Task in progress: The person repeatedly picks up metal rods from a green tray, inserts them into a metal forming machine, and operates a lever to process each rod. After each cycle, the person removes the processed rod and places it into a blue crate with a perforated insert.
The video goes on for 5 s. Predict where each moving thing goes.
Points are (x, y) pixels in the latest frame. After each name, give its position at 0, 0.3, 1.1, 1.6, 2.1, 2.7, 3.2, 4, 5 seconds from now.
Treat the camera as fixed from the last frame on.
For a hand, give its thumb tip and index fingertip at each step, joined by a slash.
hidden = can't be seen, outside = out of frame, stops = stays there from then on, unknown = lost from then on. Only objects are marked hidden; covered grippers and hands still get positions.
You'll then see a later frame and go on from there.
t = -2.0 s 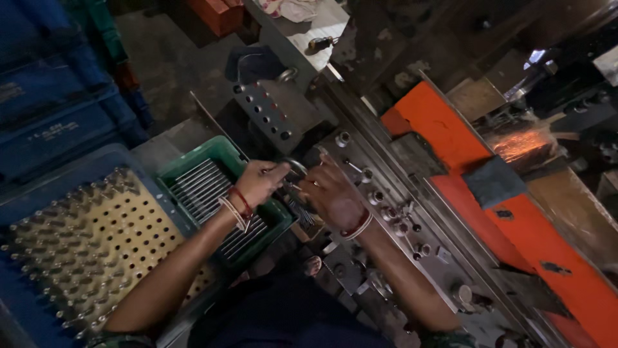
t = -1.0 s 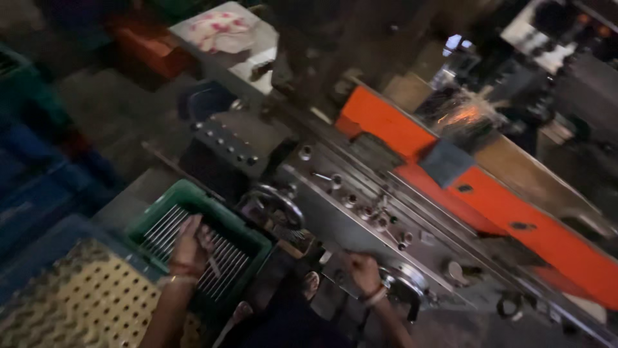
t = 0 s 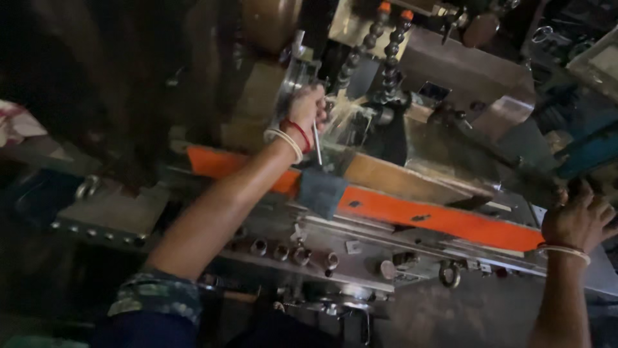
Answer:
steel rod: hidden hidden hidden hidden (343, 104) (345, 108) (345, 110) hidden (330, 118)
steel rod: (316, 140) (328, 158) hidden hidden (336, 155) (349, 140) (349, 141) (355, 142) (345, 109)
long dark machine lever: (517, 162) (503, 153) (499, 154) (498, 151) (498, 153) (500, 162) (500, 164) (499, 166) (504, 158)
small metal clamp: hidden hidden hidden hidden (323, 99) (322, 98) (323, 98) (324, 110) (314, 122)
left hand: (322, 85)/(320, 94) (345, 111)/(344, 118) (351, 133)/(348, 138) (350, 136)/(351, 140) (352, 104)/(353, 108) (338, 87)/(336, 92) (342, 96)/(345, 105) (331, 108)/(346, 116) (323, 96)/(335, 95)
right hand: (564, 186)/(585, 183) (549, 170)/(558, 193) (550, 168)/(558, 198) (551, 165)/(559, 197) (552, 168)/(555, 194) (555, 178)/(563, 201) (557, 181)/(562, 207) (550, 192)/(554, 216) (558, 170)/(566, 193)

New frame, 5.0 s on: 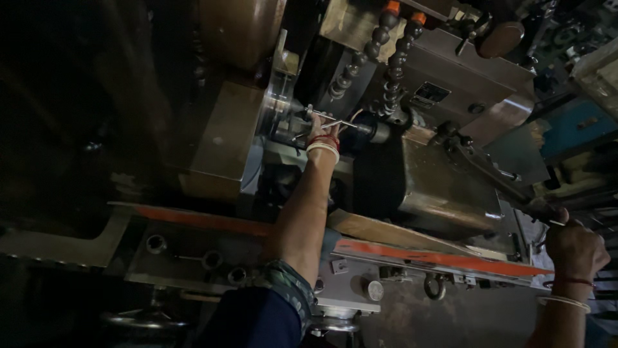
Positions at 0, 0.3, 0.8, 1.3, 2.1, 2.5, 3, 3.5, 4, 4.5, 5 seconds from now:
steel rod: (317, 130) (324, 129) (321, 130) (311, 132) outside outside outside outside outside outside hidden
small metal clamp: (298, 136) (292, 129) (292, 130) (209, 195) outside outside outside hidden hidden hidden hidden
small hex key: (557, 223) (556, 222) (546, 236) (394, 270) (70, 341) outside outside hidden hidden hidden hidden
left hand: (309, 106)/(323, 103) (310, 107)/(317, 103) (308, 109)/(311, 107) (342, 118)/(342, 115) outside outside outside outside outside outside outside
right hand: (565, 206)/(569, 228) (565, 205)/(569, 227) (551, 219)/(570, 231) (333, 302)/(328, 280) (74, 337)/(92, 345) outside outside outside outside outside outside

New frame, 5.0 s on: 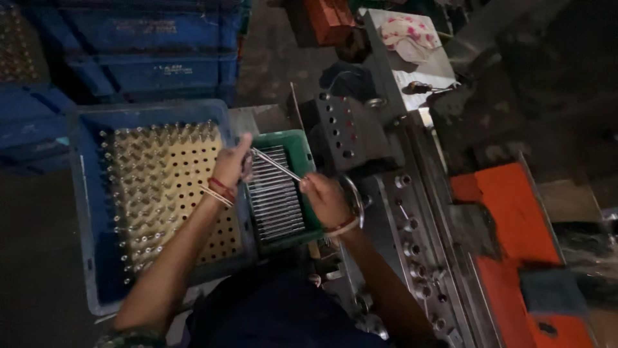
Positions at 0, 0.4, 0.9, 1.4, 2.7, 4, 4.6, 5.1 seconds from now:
steel rod: (277, 165) (320, 187) (327, 186) (300, 220) (304, 222) (391, 185) (583, 266) (571, 276)
small metal clamp: hidden (310, 161) (338, 173) (344, 192) (348, 199) hidden hidden hidden
small hex key: hidden hidden hidden (354, 213) (360, 220) hidden hidden outside
left hand: (250, 136)/(252, 159) (308, 155)/(312, 165) (353, 178)/(346, 173) (351, 189)/(338, 203) (364, 197)/(355, 207) (417, 159)/(417, 163) outside (583, 293)/(580, 299)
right hand: (300, 181)/(303, 186) (338, 207)/(344, 210) (347, 227)/(347, 227) (354, 227)/(358, 217) (360, 233)/(363, 220) outside outside outside

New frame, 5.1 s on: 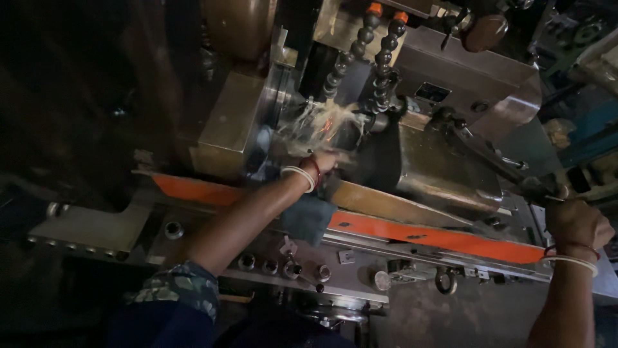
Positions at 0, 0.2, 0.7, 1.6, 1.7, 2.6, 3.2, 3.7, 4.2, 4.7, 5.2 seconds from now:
steel rod: hidden hidden (334, 111) (335, 118) (336, 117) (336, 113) (321, 119) (310, 124) (324, 119) stops
steel rod: (323, 159) (327, 159) (338, 159) (337, 151) (337, 149) (338, 146) (344, 141) (332, 131) (336, 111) stops
long dark machine lever: (502, 162) (500, 163) (502, 170) (502, 180) (503, 178) (503, 175) (502, 173) (500, 167) (502, 175) (503, 170) (498, 165)
small metal clamp: hidden hidden (311, 104) (311, 110) (311, 108) (313, 107) (310, 119) (296, 118) stops
small hex key: (554, 198) (554, 198) (554, 205) (554, 217) (555, 216) (556, 210) (552, 209) (561, 199) hidden hidden hidden
left hand: (347, 150)/(352, 154) (352, 154)/(355, 153) (352, 139)/(346, 134) (331, 98)/(334, 109) (327, 99)/(333, 109) (319, 93)/(336, 99) (324, 100)/(332, 111) (321, 105)/(326, 112) (311, 101)/(316, 102) (317, 104)/(319, 102) (312, 109)/(315, 98)
right hand: (560, 177)/(570, 209) (566, 179)/(572, 212) (557, 184)/(568, 204) (566, 200)/(569, 228) (564, 199)/(570, 230) (564, 191)/(572, 223) (562, 199)/(565, 229) (568, 182)/(572, 212) (559, 204)/(564, 238) (556, 205)/(560, 228) (551, 204)/(578, 197)

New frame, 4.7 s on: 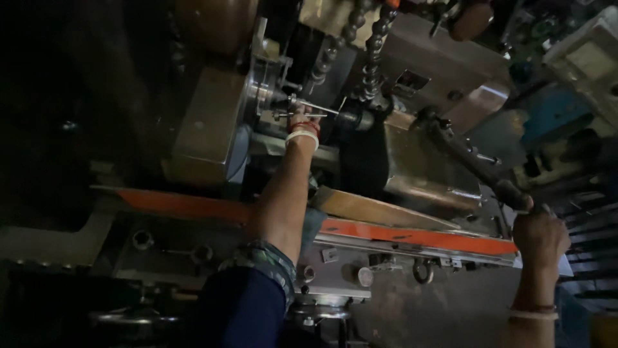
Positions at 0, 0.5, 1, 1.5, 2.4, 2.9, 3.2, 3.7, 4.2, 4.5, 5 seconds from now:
steel rod: (307, 115) (307, 117) (213, 206) outside outside outside outside outside outside outside hidden
small metal clamp: (294, 101) (293, 101) (276, 116) (240, 147) hidden hidden hidden hidden hidden hidden hidden
small metal clamp: (279, 115) (277, 115) (246, 124) outside outside outside hidden hidden hidden hidden outside
small hex key: hidden hidden hidden (107, 290) outside hidden hidden hidden hidden hidden hidden
left hand: (298, 101)/(299, 98) (292, 106)/(296, 94) (280, 121)/(284, 123) outside outside outside outside outside outside outside outside
right hand: (529, 203)/(531, 224) (528, 205)/(552, 197) (203, 284)/(200, 271) (111, 303)/(119, 302) outside outside outside outside outside outside outside

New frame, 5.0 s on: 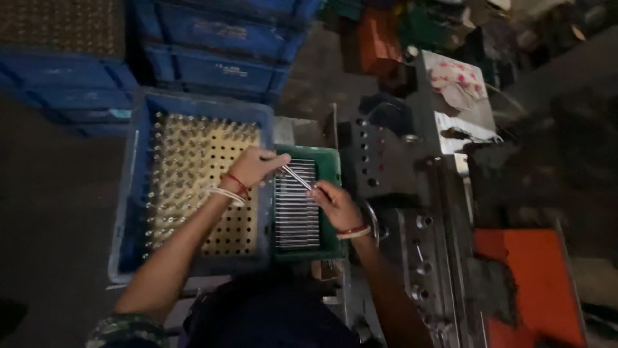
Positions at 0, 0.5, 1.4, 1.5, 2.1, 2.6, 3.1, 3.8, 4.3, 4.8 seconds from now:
steel rod: (297, 178) (352, 210) (324, 239) (325, 245) (329, 219) (383, 216) outside (539, 347) outside outside
small metal clamp: (269, 158) (349, 187) (375, 224) (375, 227) hidden hidden hidden hidden hidden hidden
small hex key: hidden hidden (383, 245) (383, 251) (384, 282) hidden hidden hidden hidden hidden
left hand: (286, 157)/(277, 171) (348, 181)/(351, 191) (386, 229)/(364, 237) (387, 230)/(368, 240) (346, 178)/(347, 189) (415, 192)/(415, 193) outside outside outside outside
right hand: (312, 193)/(308, 194) (363, 232)/(369, 232) (389, 264)/(388, 258) (377, 263)/(377, 263) (388, 292)/(381, 301) outside outside outside outside outside

